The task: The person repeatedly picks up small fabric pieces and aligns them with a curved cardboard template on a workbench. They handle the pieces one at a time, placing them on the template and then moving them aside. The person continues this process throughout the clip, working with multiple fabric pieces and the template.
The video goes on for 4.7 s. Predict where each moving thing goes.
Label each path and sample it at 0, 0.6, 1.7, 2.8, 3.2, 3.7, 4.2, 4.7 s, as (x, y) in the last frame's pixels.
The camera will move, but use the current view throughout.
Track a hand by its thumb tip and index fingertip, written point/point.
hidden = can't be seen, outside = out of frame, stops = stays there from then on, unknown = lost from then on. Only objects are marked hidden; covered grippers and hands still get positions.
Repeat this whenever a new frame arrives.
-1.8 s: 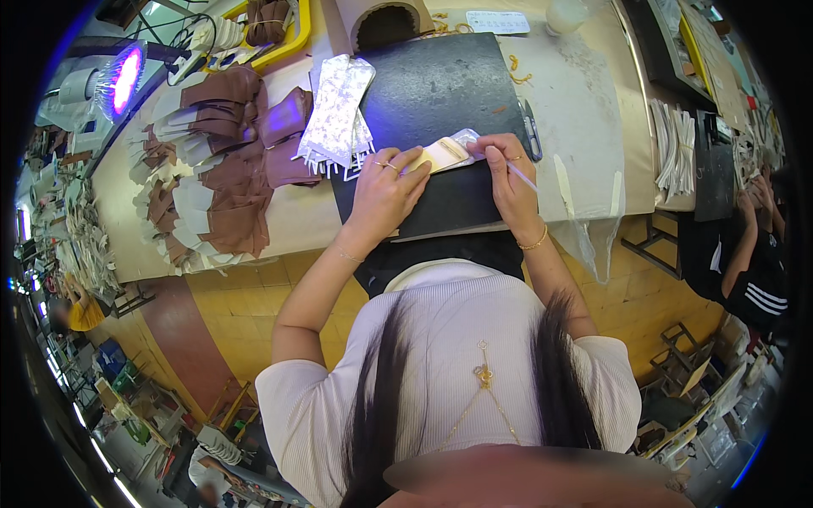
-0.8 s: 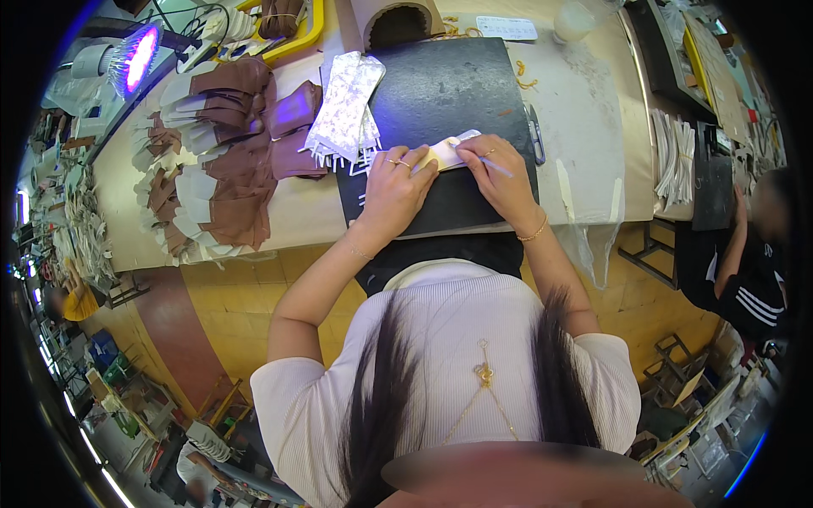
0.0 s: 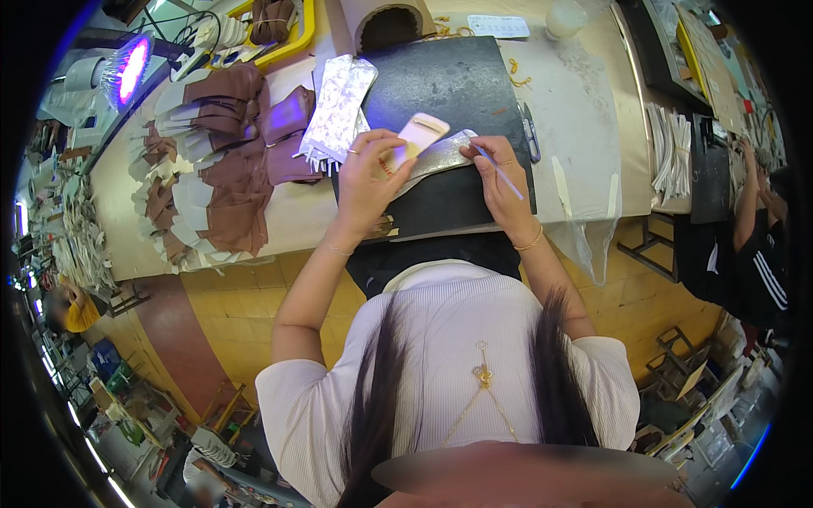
tan flat cardboard template: (413, 140) (344, 85) (438, 157) (413, 142) (335, 76) (437, 158) stops
thin light blue marking pen: (500, 173) (510, 170) (506, 169) (508, 170) (509, 171) (517, 163) stops
silver fabric piece: (396, 163) (356, 101) (333, 112) (333, 112) hidden hidden hidden hidden
silver fabric piece: (434, 159) (434, 159) (461, 140) (396, 159) (352, 94) (335, 112) stops
silver fabric piece: hidden hidden hidden (427, 159) (427, 159) (427, 159) (427, 159) (462, 136)
left hand: (411, 161)/(401, 144) (356, 104)/(347, 96) (425, 174)/(426, 164) (409, 163)/(401, 149) (339, 97)/(328, 89) (426, 178)/(429, 166) stops
right hand: (476, 153)/(472, 143) (487, 152)/(484, 141) (476, 151)/(472, 151) (483, 149)/(476, 144) (484, 150)/(475, 146) (496, 144)/(485, 139) (494, 145)/(483, 140) (488, 145)/(479, 143)

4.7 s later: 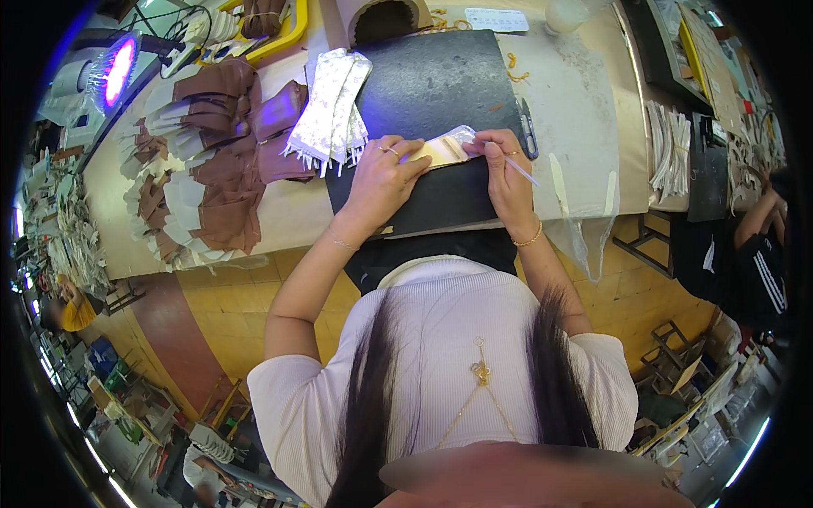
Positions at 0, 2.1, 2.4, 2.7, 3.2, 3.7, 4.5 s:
tan flat cardboard template: (434, 152) (447, 154) (449, 148) (447, 149) (450, 151) (388, 117) (414, 128)
silver fabric piece: (459, 136) (330, 108) (330, 108) (330, 108) (330, 108) hidden hidden
silver fabric piece: hidden (457, 139) (456, 134) (455, 135) (452, 136) (405, 141) (324, 111)
left hand: (421, 172)/(427, 160) (439, 175)/(441, 164) (443, 169)/(443, 159) (442, 170)/(444, 158) (444, 170)/(443, 161) (394, 136)/(384, 112) (408, 144)/(406, 132)
right hand: (484, 142)/(476, 140) (510, 141)/(496, 133) (501, 137)/(492, 133) (479, 149)/(478, 146) (501, 138)/(493, 139) (491, 136)/(482, 132) (492, 134)/(483, 130)

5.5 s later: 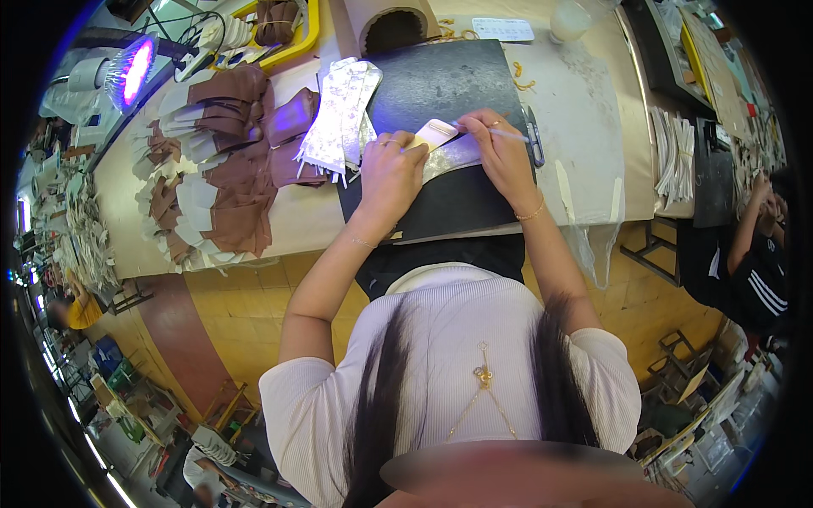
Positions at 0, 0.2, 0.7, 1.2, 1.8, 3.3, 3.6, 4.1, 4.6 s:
tan flat cardboard template: (428, 138) (429, 136) (427, 137) (427, 137) (418, 124) (456, 152) (457, 152) (451, 149) (428, 137)
thin light blue marking pen: (499, 132) (474, 121) (506, 118) (468, 125) (516, 135) (528, 156) (514, 156) (536, 162) (525, 169)
silver fabric piece: hidden hidden hidden hidden hidden (472, 160) (468, 162) (468, 157) (423, 154)
left hand: (424, 157)/(424, 148) (424, 156)/(426, 152) (426, 155)/(427, 150) (424, 157)/(426, 152) (414, 146)/(410, 129) (452, 170)/(455, 158) (453, 170)/(456, 159) (449, 162)/(441, 145) (419, 143)/(400, 119)
right hand: (465, 121)/(462, 124) (444, 118)/(448, 122) (476, 110)/(478, 120) (438, 125)/(443, 123) (496, 117)/(485, 117) (501, 139)/(494, 139) (484, 146)/(484, 145) (516, 142)/(507, 149) (501, 147)/(493, 143)

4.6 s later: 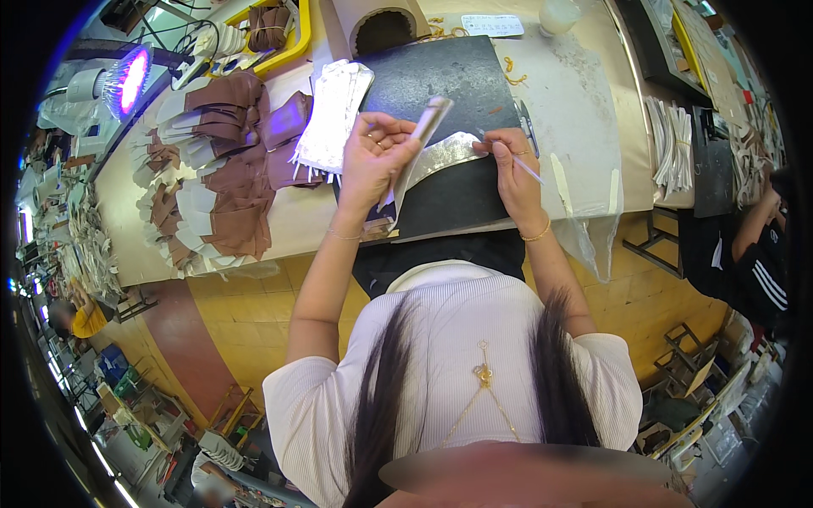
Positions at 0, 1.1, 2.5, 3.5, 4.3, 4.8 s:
tan flat cardboard template: (420, 135) (254, 179) (449, 152) (450, 152) (455, 152) (435, 143)
thin light blue marking pen: (520, 163) (404, 92) (517, 144) (502, 154) (522, 154) (508, 156)
silver fabric piece: (417, 152) (384, 140) (333, 123) stops
silver fabric piece: (440, 156) (440, 156) (440, 156) (454, 156) (469, 143) (450, 152)
left hand: (412, 141)/(392, 118) (245, 174)/(235, 163) (443, 170)/(442, 157) (446, 170)/(446, 159) (447, 169)/(448, 157) (435, 162)/(431, 137)
right hand: (494, 142)/(486, 138) (392, 109)/(375, 86) (496, 135)/(493, 126) (472, 143)/(468, 141) (503, 142)/(494, 133) (493, 143)/(486, 133)

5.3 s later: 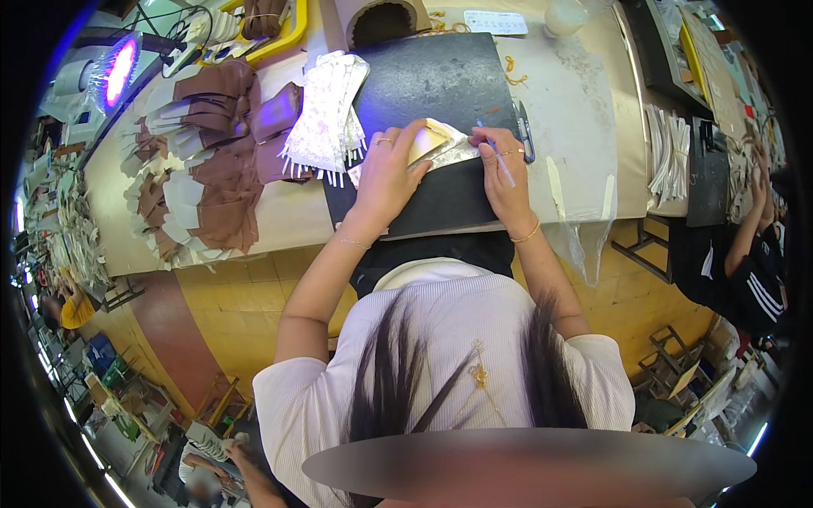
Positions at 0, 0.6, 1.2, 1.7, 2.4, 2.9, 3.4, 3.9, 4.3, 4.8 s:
tan flat cardboard template: (424, 140) (337, 141) (437, 154) (445, 151) (448, 148) (449, 148) (450, 149) (381, 113) (387, 111) (481, 151)
thin light blue marking pen: (497, 155) (493, 155) (514, 161) (513, 161) (508, 158) (498, 162) (549, 151) (523, 126) stops
silver fabric piece: (445, 136) (352, 128) (324, 115) (324, 115) (324, 115) (324, 115) (324, 115) hidden hidden hidden
silver fabric piece: (450, 155) (422, 161) (422, 161) (463, 145) (459, 144) (456, 144) (386, 171) (339, 93) (326, 108) (326, 108)
left hand: (426, 163)/(419, 122) (354, 153)/(319, 105) (437, 176)/(429, 150) (442, 169)/(441, 156) (443, 167)/(446, 157) (442, 168)/(448, 157) (444, 163)/(444, 153) (385, 132)/(375, 116) (393, 125)/(379, 107) (432, 143)/(424, 124)
right hand: (483, 141)/(476, 130) (480, 143)/(473, 132) (500, 145)/(489, 134) (498, 147)/(491, 135) (490, 147)/(484, 140) (476, 151)/(473, 150) (540, 134)/(540, 118) (530, 125)/(516, 98) (549, 119)/(549, 97) (485, 145)/(510, 95)

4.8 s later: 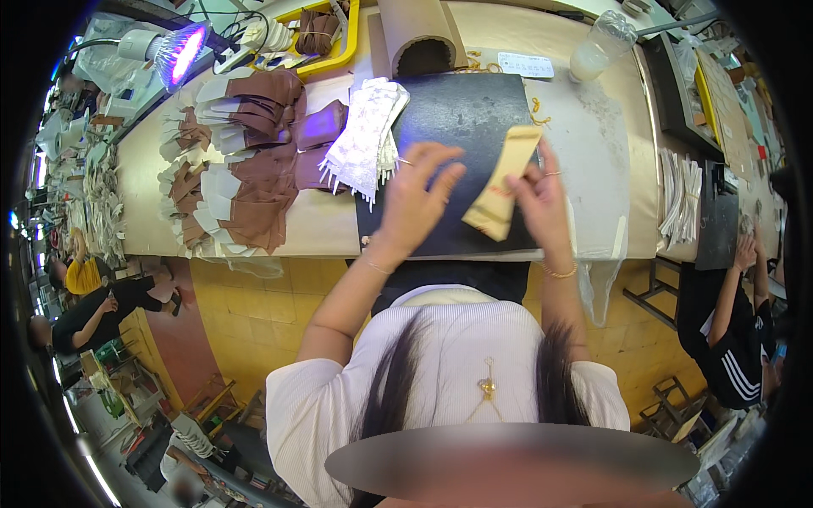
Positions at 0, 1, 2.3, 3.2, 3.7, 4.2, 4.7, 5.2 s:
tan flat cardboard template: (503, 184) (565, 179) stops
curved brown cardboard form: (420, 34) (420, 34) (420, 34) (417, 19) (455, 152) (453, 180) stops
stack of silver fabric pieces: (366, 136) (375, 133) (405, 141) (612, 149) (587, 148) (581, 145) (571, 141) (571, 141)
silver fabric piece: hidden hidden hidden hidden hidden (602, 148) (627, 152) (596, 145)
left hand: (460, 171)/(455, 153) (367, 134)/(344, 108) (449, 175)/(437, 138) (395, 40)/outside (438, 215)/(476, 190) (456, 264)/(469, 244) (221, 194)/(196, 195) (239, 199)/(226, 203)
right hand: (508, 179)/(533, 134) (376, 101)/(412, 83) (396, 176)/(431, 63) (608, 176)/(611, 147) (597, 155)/(607, 142) (610, 158)/(614, 152) (629, 154)/(634, 149) (599, 148)/(604, 140)

